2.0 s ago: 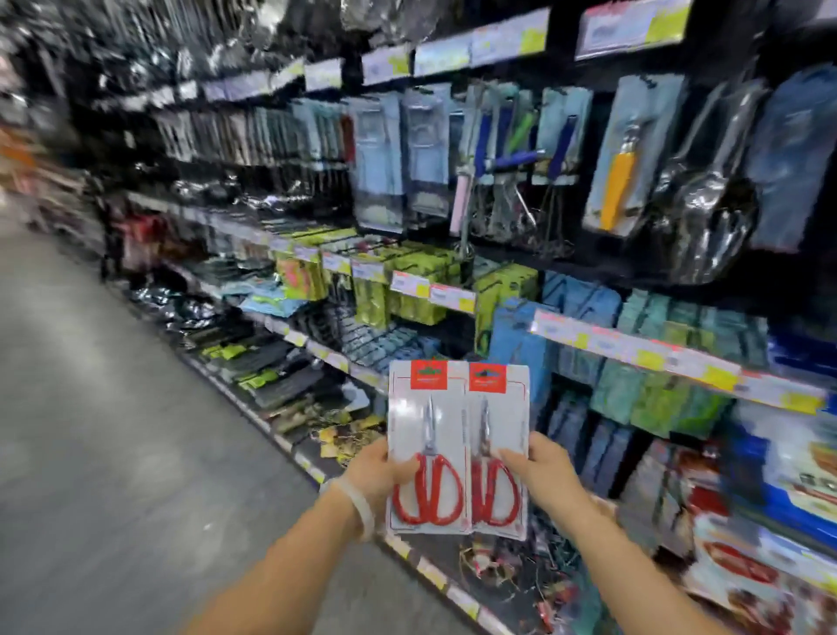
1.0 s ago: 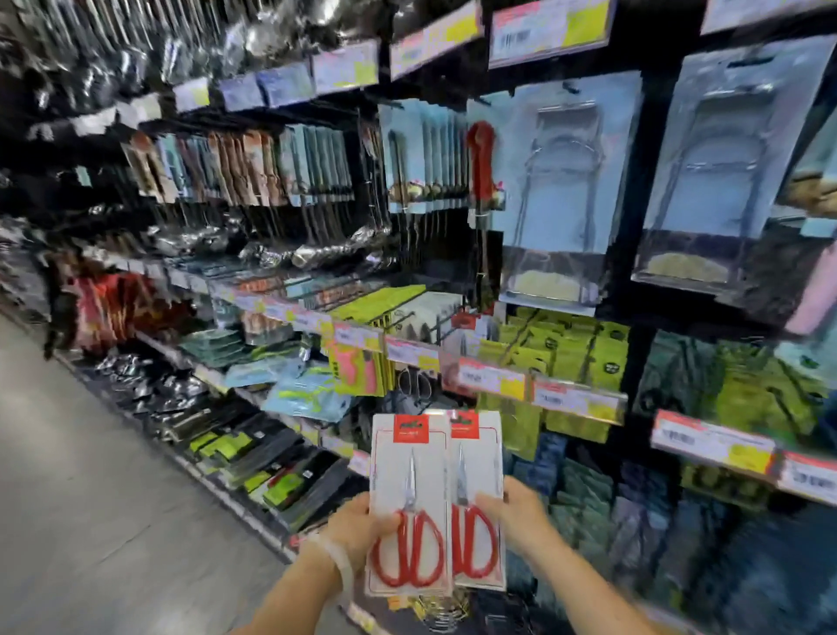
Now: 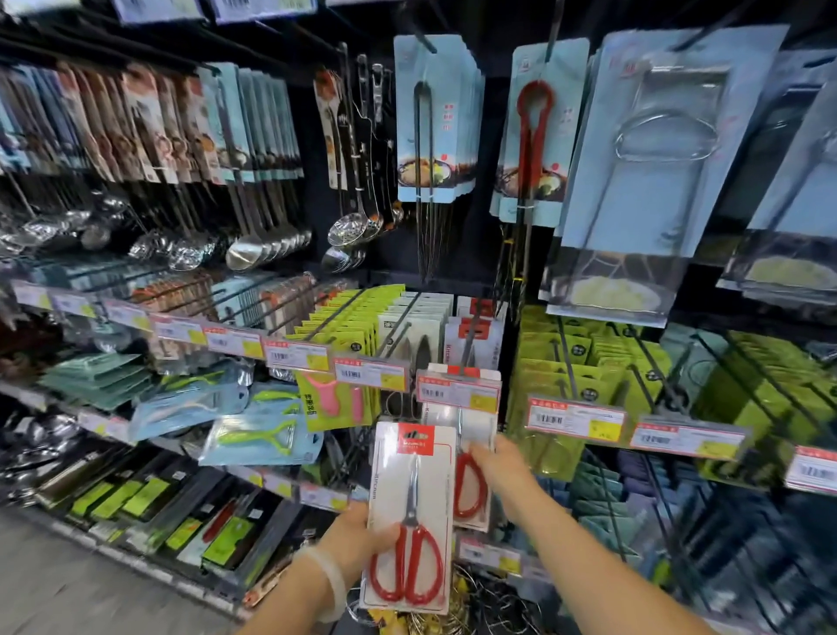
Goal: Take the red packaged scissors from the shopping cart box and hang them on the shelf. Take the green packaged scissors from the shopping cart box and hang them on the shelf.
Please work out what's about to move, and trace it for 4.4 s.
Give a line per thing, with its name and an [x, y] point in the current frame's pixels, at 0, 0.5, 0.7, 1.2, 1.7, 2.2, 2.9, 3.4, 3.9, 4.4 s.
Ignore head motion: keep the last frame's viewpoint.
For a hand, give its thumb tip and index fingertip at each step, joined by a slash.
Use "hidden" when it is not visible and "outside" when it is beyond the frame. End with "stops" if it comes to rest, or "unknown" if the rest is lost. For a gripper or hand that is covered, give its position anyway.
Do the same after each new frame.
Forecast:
red scissors on white card: [466, 452] [469, 361] [469, 361] [469, 361] [469, 361] hidden hidden hidden hidden hidden
red scissors on white card: [409, 516] [427, 504] [445, 474] [452, 461] [470, 366] stops
left hand: [407, 532]/[407, 519] [418, 521]/[421, 501] [430, 487]/[429, 470] [438, 466]/[441, 447] [463, 499]/[434, 474] [777, 618]/[765, 555] unknown
right hand: [468, 441]/[464, 436] [442, 495]/[444, 485] [465, 469]/[463, 456] [471, 445]/[468, 426] [512, 484]/[530, 464] outside unknown

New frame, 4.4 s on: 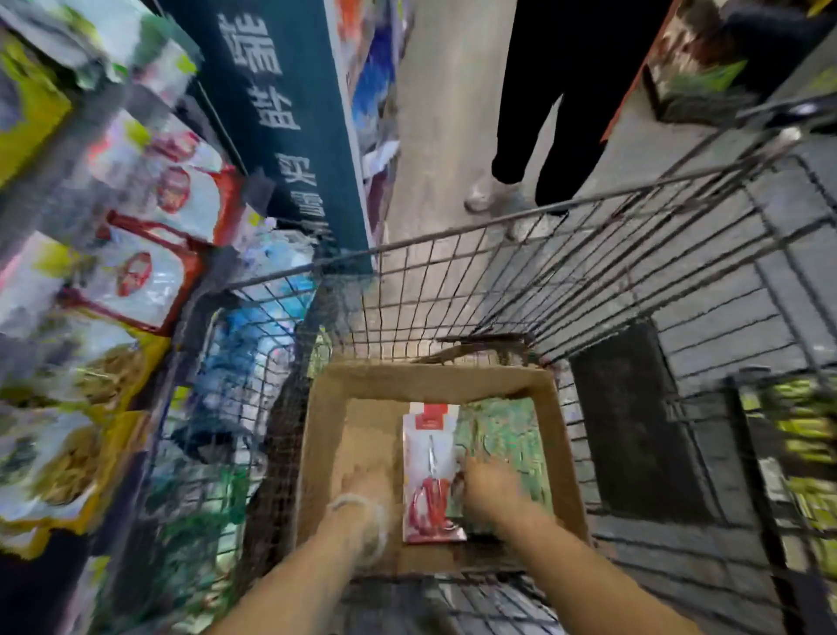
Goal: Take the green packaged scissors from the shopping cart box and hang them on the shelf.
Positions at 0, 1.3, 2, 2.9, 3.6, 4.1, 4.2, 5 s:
red scissors on white and red Kitchen card: [432, 477] [379, 465] [133, 630] hidden hidden hidden hidden hidden
red scissors on white card: hidden [411, 448] [219, 602] hidden hidden hidden hidden hidden
left hand: [386, 486]/[375, 467] [389, 473]/[386, 464] [156, 600]/[152, 592] unknown
right hand: [465, 480]/[463, 462] [416, 453]/[409, 452] [310, 484]/[292, 473] unknown

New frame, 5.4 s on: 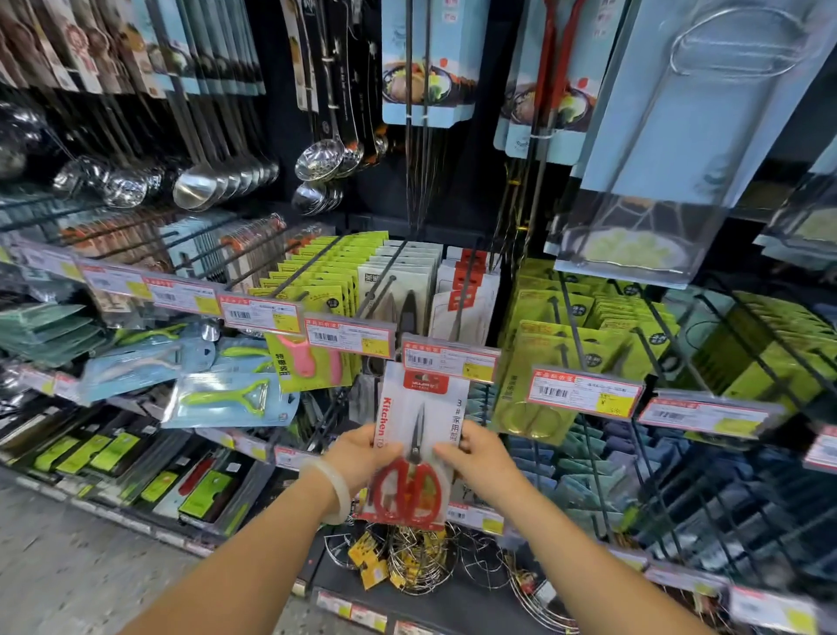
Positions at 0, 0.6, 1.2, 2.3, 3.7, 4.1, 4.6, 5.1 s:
red scissors on white and red Kitchen card: [416, 445] [440, 425] [464, 320] stops
left hand: [402, 449]/[407, 433] [420, 411]/[407, 425] [487, 481]/[465, 437] outside outside outside outside outside
right hand: [429, 440]/[426, 434] [459, 412]/[452, 398] [518, 479]/[533, 457] outside unknown

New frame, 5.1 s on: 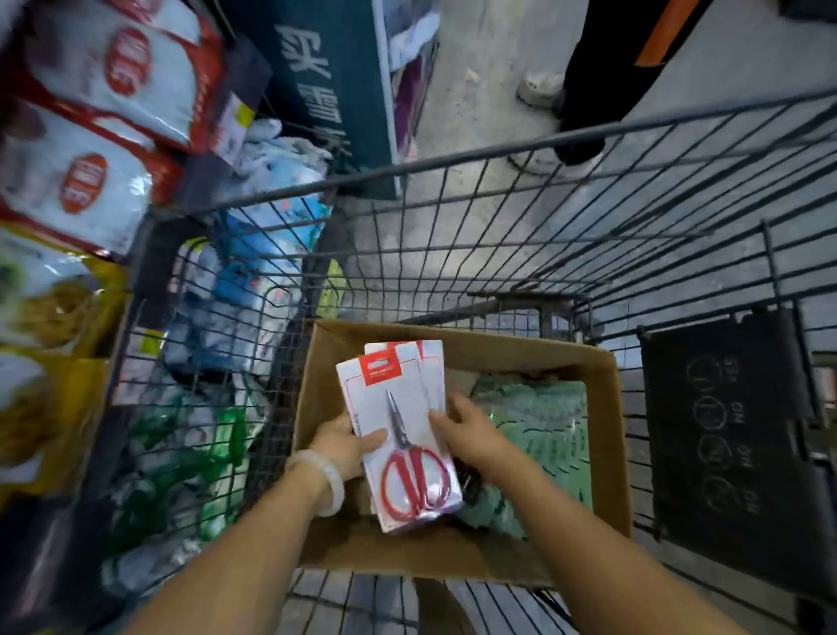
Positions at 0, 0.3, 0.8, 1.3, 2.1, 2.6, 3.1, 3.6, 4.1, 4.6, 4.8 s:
red scissors on white card: [400, 437] [353, 420] [100, 546] hidden hidden hidden hidden hidden hidden hidden hidden
red scissors on white card: [429, 412] [374, 400] outside hidden hidden hidden hidden hidden hidden hidden hidden
left hand: [386, 434]/[381, 413] [332, 427]/[333, 422] [74, 578]/[61, 561] unknown
right hand: [426, 413]/[435, 399] [379, 399]/[386, 401] [220, 483]/[193, 479] unknown

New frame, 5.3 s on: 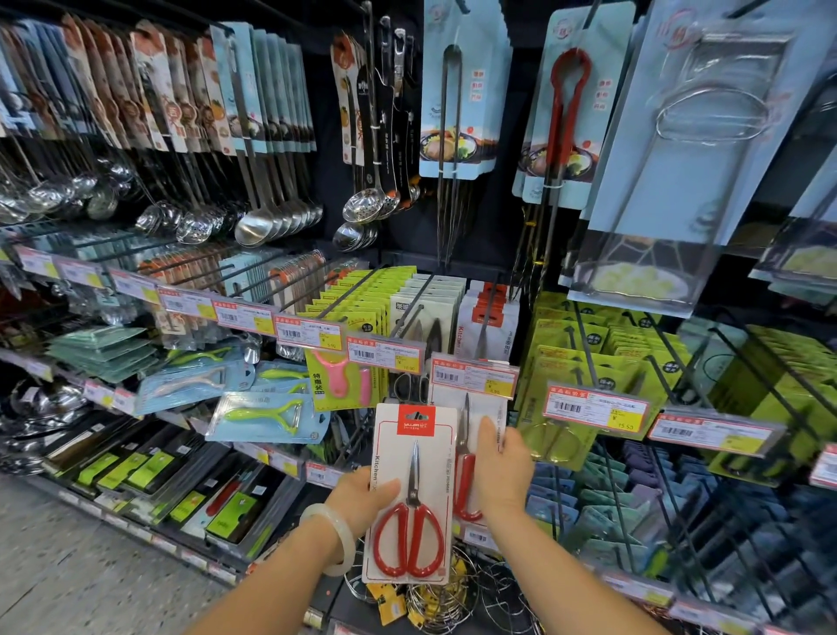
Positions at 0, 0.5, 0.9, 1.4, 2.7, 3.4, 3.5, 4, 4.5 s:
red scissors on white card: [412, 494] [413, 494] [424, 487] [445, 478] [471, 391] hidden hidden hidden hidden
red scissors on white card: [469, 439] [471, 429] [482, 354] [482, 354] [482, 354] hidden hidden hidden hidden
left hand: [396, 484]/[401, 479] [398, 484]/[404, 477] [407, 479]/[415, 470] [432, 467]/[431, 463] [450, 448]/[432, 442] outside outside unknown
right hand: [488, 418]/[486, 449] [490, 409]/[483, 426] [477, 413]/[461, 442] [466, 460]/[457, 463] [487, 408]/[500, 415] outside outside unknown

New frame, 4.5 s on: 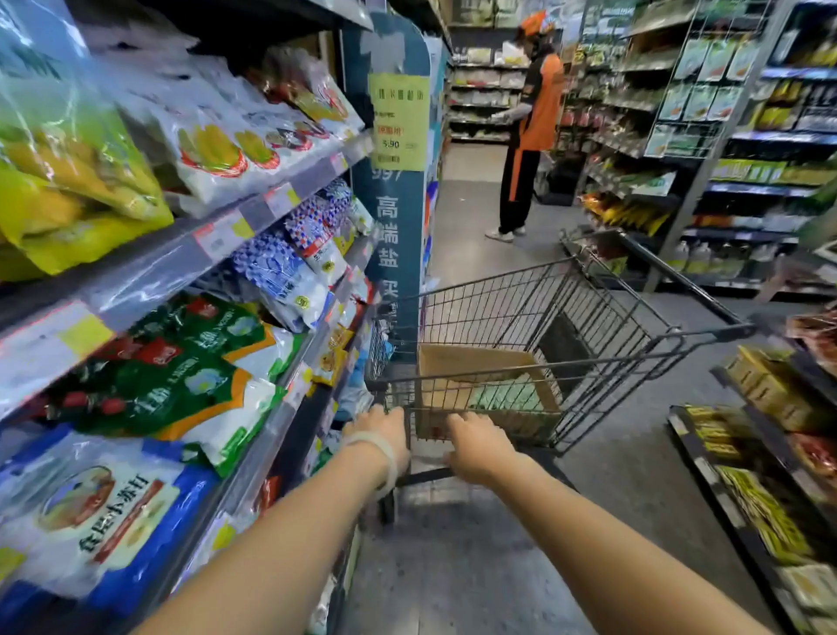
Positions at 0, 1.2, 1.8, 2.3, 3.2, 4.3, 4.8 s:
black scissors in green pack: hidden [479, 390] [475, 390] [454, 394] [442, 332] outside hidden
black scissors in green pack: hidden hidden [492, 390] [481, 405] [465, 321] outside hidden
left hand: [403, 447]/[394, 417] [459, 385]/[456, 387] [473, 395]/[464, 397] [451, 402]/[446, 401] [436, 331]/[429, 344] outside unknown
right hand: [448, 451]/[452, 429] [480, 389]/[489, 389] [478, 391]/[484, 390] [481, 396]/[499, 404] [465, 321]/[465, 326] outside unknown

